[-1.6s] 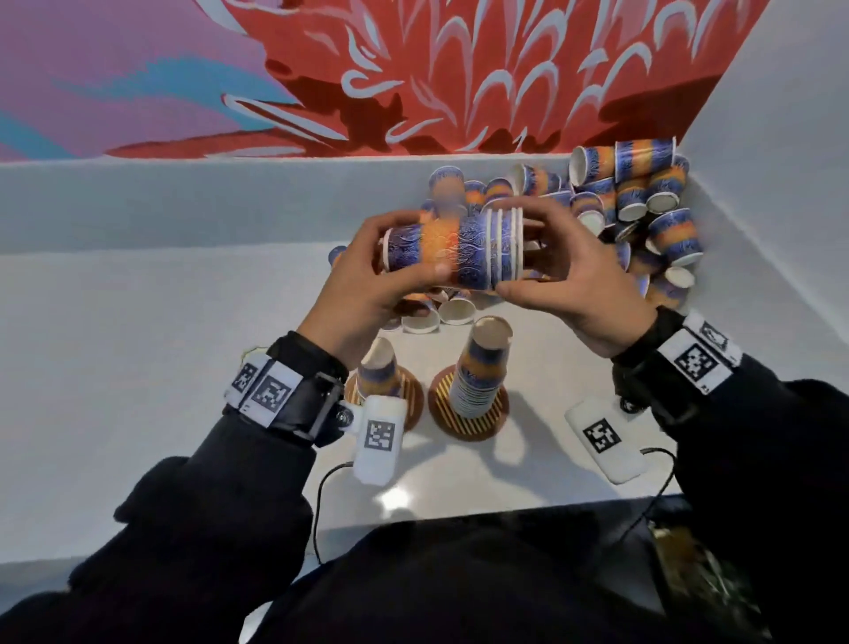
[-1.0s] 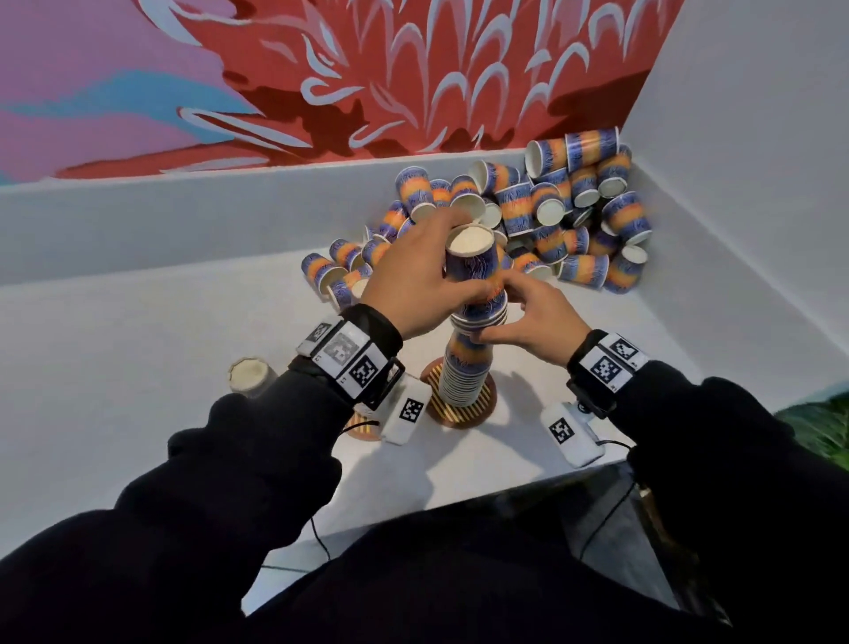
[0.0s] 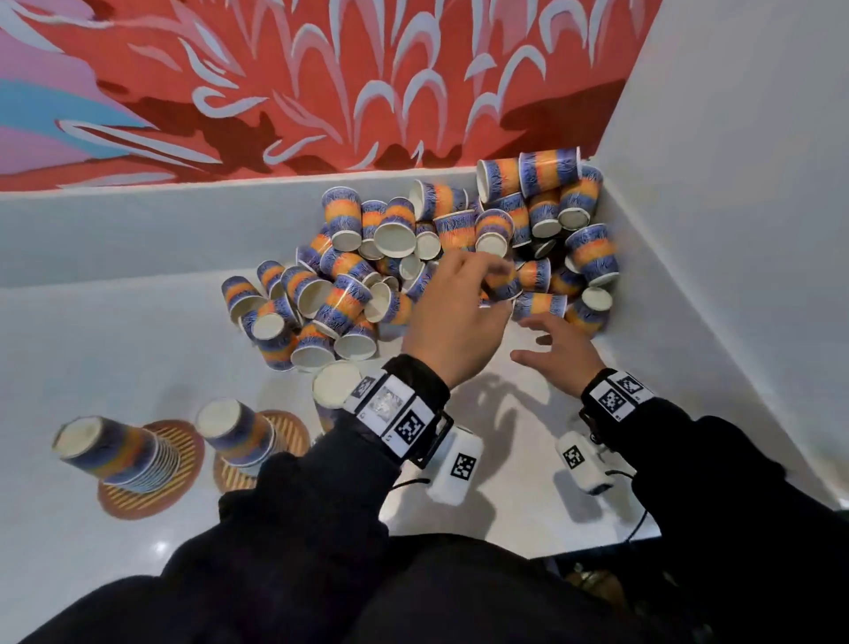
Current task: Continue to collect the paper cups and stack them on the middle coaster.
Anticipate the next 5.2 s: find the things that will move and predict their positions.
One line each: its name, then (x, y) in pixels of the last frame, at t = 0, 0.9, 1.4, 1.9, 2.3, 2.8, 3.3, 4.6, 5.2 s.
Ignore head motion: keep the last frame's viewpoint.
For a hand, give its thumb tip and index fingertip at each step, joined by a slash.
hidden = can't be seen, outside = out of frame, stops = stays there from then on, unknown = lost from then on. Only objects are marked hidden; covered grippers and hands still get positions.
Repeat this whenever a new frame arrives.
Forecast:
blue-orange paper cup: (471, 322) (499, 327) (518, 487) (510, 413) (491, 378) (492, 364) (482, 357) (426, 347) (310, 325)
blue-orange paper cup: (541, 307) (534, 334) (543, 364) (545, 367) (547, 345) (508, 344) (494, 337) (470, 328) hidden
blue-orange paper cup: hidden (552, 282) (552, 282) (552, 282) (552, 282) (540, 298) (530, 310) (453, 328) hidden
left hand: (504, 298)/(507, 271) (497, 326)/(491, 315) (521, 488)/(510, 416) (530, 431)/(502, 389) (494, 405)/(481, 358) (501, 387)/(487, 341) (494, 379)/(471, 331) (434, 399)/(405, 285) (278, 348)/(256, 265)
right hand: (509, 355)/(518, 327) (543, 342)/(542, 343) (557, 375)/(558, 377) (562, 376)/(564, 374) (569, 346)/(563, 340) (525, 306)/(522, 291) (511, 312)/(533, 289) (465, 351)/(452, 284) (318, 406)/(331, 321)

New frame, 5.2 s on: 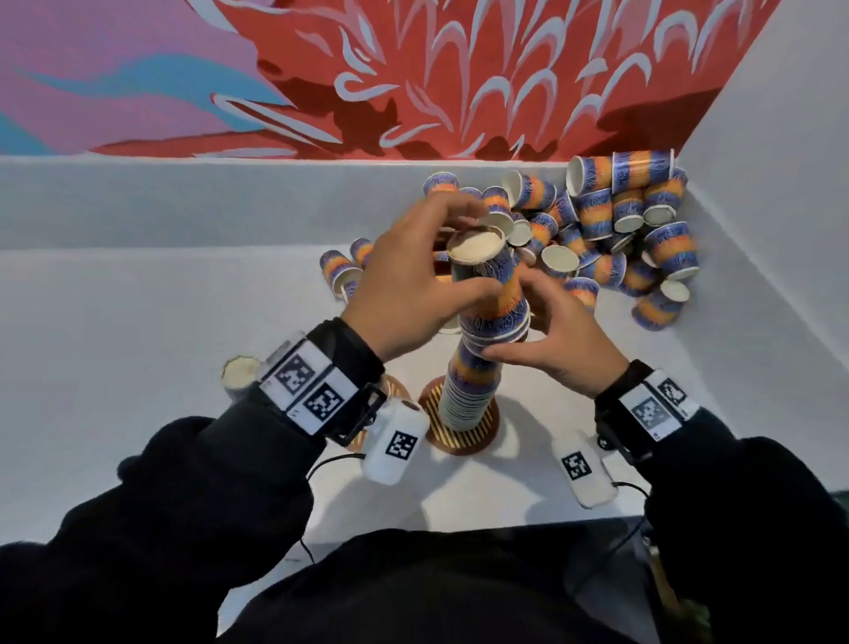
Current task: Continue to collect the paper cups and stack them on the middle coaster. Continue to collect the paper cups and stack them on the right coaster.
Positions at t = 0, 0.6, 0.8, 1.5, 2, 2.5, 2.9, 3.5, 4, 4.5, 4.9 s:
blue-orange paper cup: (486, 279) (488, 334) stops
blue-orange paper cup: (580, 293) (580, 293) (580, 293) (604, 289) (587, 295) (583, 292) (583, 267) (561, 273) (540, 313) (599, 288) (651, 237)
blue-orange paper cup: (661, 304) (661, 304) (661, 304) (660, 303) (621, 329) (617, 337) (598, 324) (549, 302) (561, 305) (573, 309) (616, 264)
blue-orange paper cup: (558, 263) (558, 263) (558, 263) (558, 263) (558, 263) (558, 263) (558, 263) (558, 263) (565, 264) (626, 253) (651, 226)
left hand: (497, 287)/(479, 217) (556, 293)/(554, 250) (651, 287)/(653, 246) (609, 315)/(580, 281) (606, 307)/(558, 297) (610, 317)/(572, 296) (609, 292)/(569, 262) (584, 297)/(537, 250) (559, 336)/(524, 306) (610, 317)/(575, 284) (667, 267)/(608, 203)
right hand: (486, 350)/(495, 278) (517, 366)/(522, 314) (572, 336)/(571, 318) (662, 295)/(684, 280) (619, 303)/(631, 302) (651, 334)/(638, 318) (627, 345)/(620, 310) (579, 308)/(581, 275) (555, 273)/(573, 254) (638, 255)/(633, 235) (637, 266)/(627, 228)

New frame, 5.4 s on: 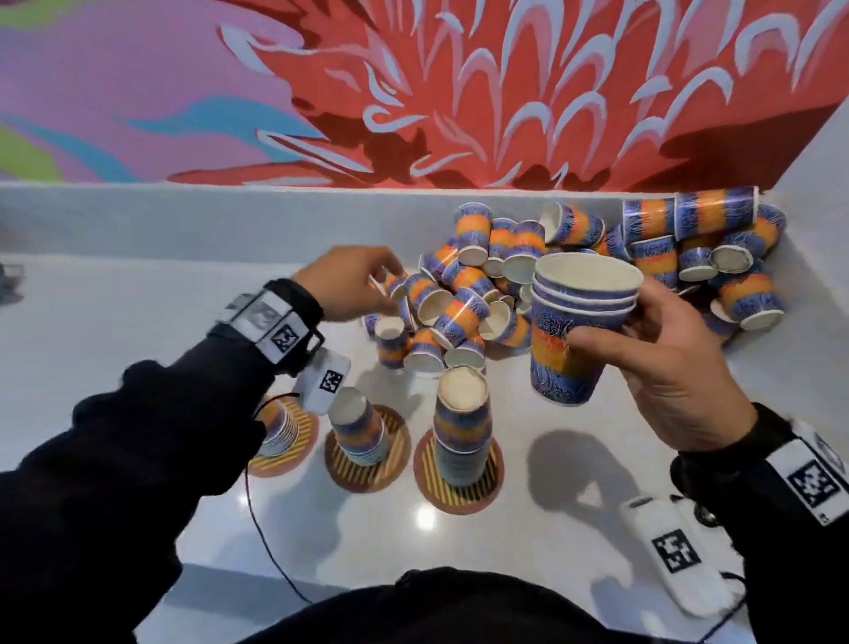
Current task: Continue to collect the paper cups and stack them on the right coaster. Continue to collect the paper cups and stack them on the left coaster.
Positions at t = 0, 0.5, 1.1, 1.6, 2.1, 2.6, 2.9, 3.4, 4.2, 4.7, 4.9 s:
blue-orange paper cup: (582, 299) (410, 312) (257, 347) hidden hidden hidden hidden hidden hidden hidden hidden
blue-orange paper cup: (572, 352) (445, 375) (317, 390) (332, 370) (372, 361) (376, 379) (350, 414) stops
blue-orange paper cup: (586, 276) (371, 279) (209, 320) hidden hidden hidden hidden hidden hidden hidden hidden
blue-orange paper cup: (390, 341) (381, 363) (317, 242) (282, 336) (296, 341) hidden hidden hidden hidden hidden hidden
blue-orange paper cup: hidden hidden hidden hidden (389, 292) (389, 292) (389, 292) (389, 292) (428, 298) (420, 275) (425, 277)
blue-orange paper cup: (459, 319) (459, 319) (459, 319) (459, 319) (459, 319) (459, 319) (459, 319) (459, 319) (456, 317) (460, 247) (453, 259)
left hand: (400, 307)/(400, 275) (376, 358)/(388, 344) (218, 279)/(253, 239) (213, 392)/(251, 259) (279, 377)/(300, 310) (318, 413)/(341, 353) (288, 356)/(313, 315) (330, 230)/(341, 206) (428, 300)/(440, 281) (418, 301)/(423, 259) (430, 306)/(435, 260)
right hand: (578, 336)/(576, 270) (380, 351)/(428, 278) (226, 371)/(278, 301) (252, 392)/(281, 311) (274, 392)/(310, 306) (312, 384)/(325, 330) (297, 347)/(312, 303) (416, 225)/(434, 210) (463, 309)/(474, 314) (476, 262)/(473, 255) (456, 295)/(450, 256)

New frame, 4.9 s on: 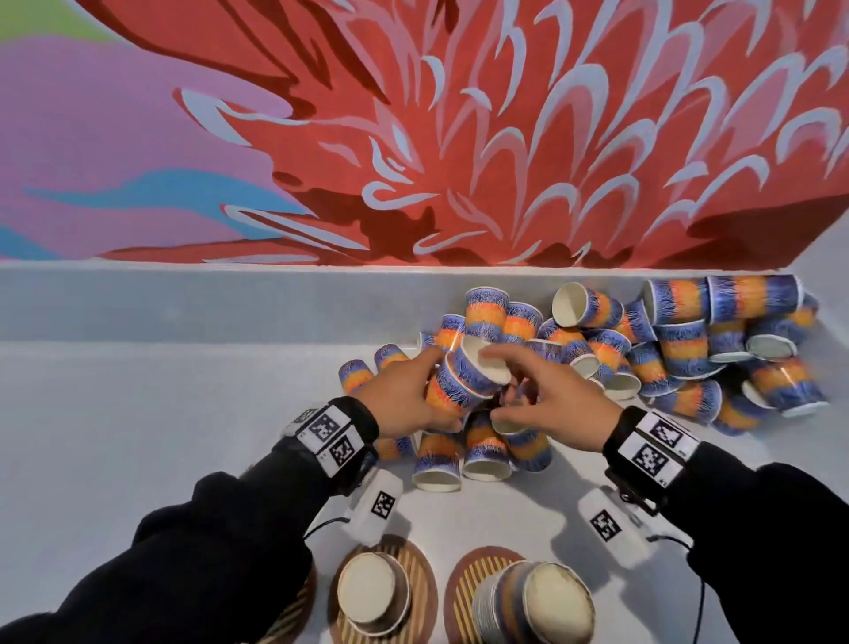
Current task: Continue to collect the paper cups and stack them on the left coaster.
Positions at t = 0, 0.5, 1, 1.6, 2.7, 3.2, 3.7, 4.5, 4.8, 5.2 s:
blue-orange paper cup: (451, 390) (432, 406) (426, 378) (427, 392) (409, 420) (431, 403) (402, 409) (359, 477) (297, 513) (360, 500)
blue-orange paper cup: (480, 363) (450, 387) (447, 360) (446, 372) (430, 410) (444, 386) (410, 371) hidden hidden hidden
blue-orange paper cup: hidden (537, 379) (528, 393) (499, 399) (478, 395) (463, 363) (414, 352) (374, 453) hidden hidden
blue-orange paper cup: (528, 446) (528, 446) (528, 446) (528, 446) (528, 446) (528, 446) (511, 469) (366, 556) (258, 610) hidden
left hand: (461, 428)/(456, 361) (438, 441)/(433, 370) (434, 418)/(431, 349) (431, 434)/(425, 370) (406, 456)/(404, 398) (442, 440)/(440, 362) (413, 435)/(401, 350) (363, 565)/(368, 416) (274, 626)/(301, 461) (276, 592)/(279, 467)
right hand: (493, 414)/(482, 365) (517, 442)/(515, 440) (531, 469)/(509, 428) (498, 424)/(516, 382) (509, 408)/(520, 361) (502, 396)/(490, 360) (505, 492)/(501, 433) (414, 563)/(438, 363) outside/(284, 469) (316, 636)/(353, 510)

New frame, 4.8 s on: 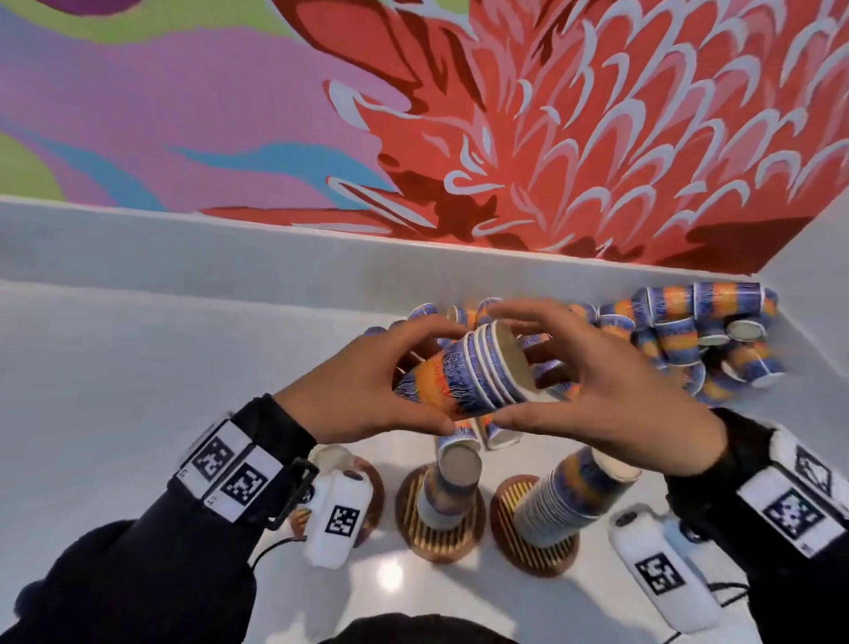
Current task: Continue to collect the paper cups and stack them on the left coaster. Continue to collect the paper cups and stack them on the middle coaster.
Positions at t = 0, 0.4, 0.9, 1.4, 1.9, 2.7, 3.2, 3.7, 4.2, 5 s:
blue-orange paper cup: (442, 380) (469, 391) (460, 470) stops
blue-orange paper cup: (419, 402) (419, 402) (419, 402) (419, 402) (422, 406) (460, 356) (407, 335) (403, 364) (445, 351) (406, 379)
blue-orange paper cup: (497, 418) (497, 418) (497, 418) (497, 418) (496, 417) (496, 350) (404, 310) (397, 343) (442, 344) (400, 372)
blue-orange paper cup: (452, 432) (452, 432) (452, 432) (452, 432) (452, 432) (452, 432) (452, 439) (455, 359) (452, 326) (403, 357)
blue-orange paper cup: hidden hidden hidden (454, 372) (454, 372) (454, 372) (454, 372) (454, 372) (454, 372) (429, 448)
left hand: (459, 424)/(471, 326) (455, 408)/(453, 331) (465, 448)/(491, 379) (423, 350)/(432, 324) (409, 397)/(422, 373) (461, 377)/(463, 334) (427, 352)/(411, 303) (419, 388)/(408, 318) (470, 375)/(451, 309) (430, 401)/(398, 339)
right hand: (496, 419)/(488, 311) (455, 463)/(472, 388) (441, 479)/(484, 389) (538, 317)/(532, 289) (506, 394)/(522, 401) (502, 365)/(492, 322) (470, 422)/(441, 413) (463, 364)/(451, 327) (481, 358)/(462, 292) (449, 439)/(418, 432)

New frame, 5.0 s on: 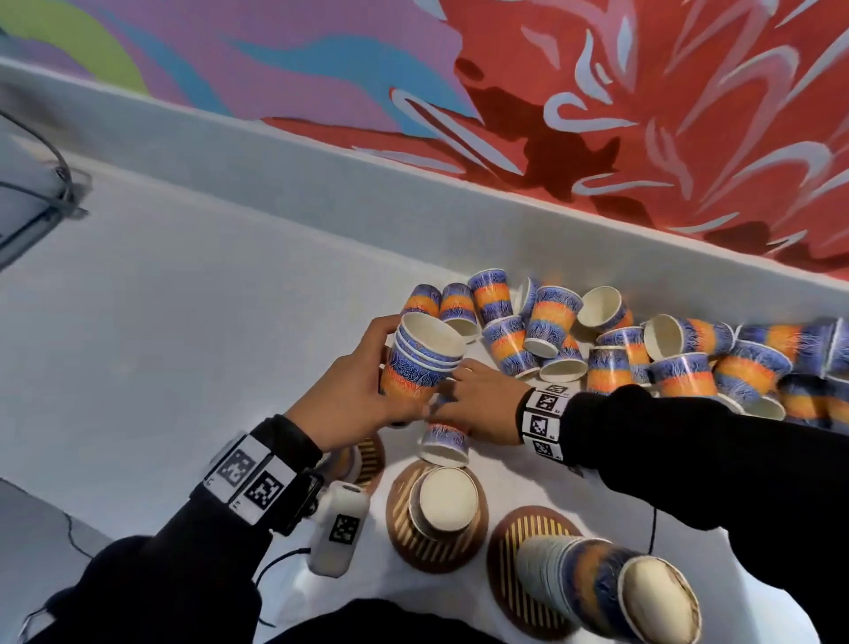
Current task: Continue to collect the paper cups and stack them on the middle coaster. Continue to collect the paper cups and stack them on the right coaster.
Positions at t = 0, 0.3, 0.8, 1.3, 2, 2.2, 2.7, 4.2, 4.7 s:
blue-orange paper cup: (411, 374) (417, 364) (461, 397) (355, 477) (417, 521) (394, 558) (407, 561) hidden hidden
blue-orange paper cup: (431, 337) (440, 326) (505, 333) hidden hidden hidden hidden hidden hidden
blue-orange paper cup: (446, 440) (502, 344) (570, 265) (515, 386) hidden hidden hidden hidden hidden
blue-orange paper cup: hidden hidden hidden hidden (617, 542) (617, 542) hidden (702, 430) (703, 474)
blue-orange paper cup: hidden hidden hidden hidden (525, 505) (525, 505) hidden (615, 414) (629, 437)
left hand: (432, 411)/(416, 321) (430, 403)/(425, 313) (481, 437)/(492, 299) (403, 504)/(446, 354) (454, 526)/(494, 405) (443, 540)/(487, 427) (577, 542)/(618, 475) (606, 422)/(625, 389) (614, 450)/(633, 415)
right hand: (467, 441)/(434, 422) (494, 373)/(498, 319) (553, 354)/(602, 219) (441, 488)/(466, 349) (396, 548)/(459, 469) (422, 544)/(474, 471) (625, 592)/(661, 514) (698, 467)/(722, 429) (691, 511)/(719, 476)

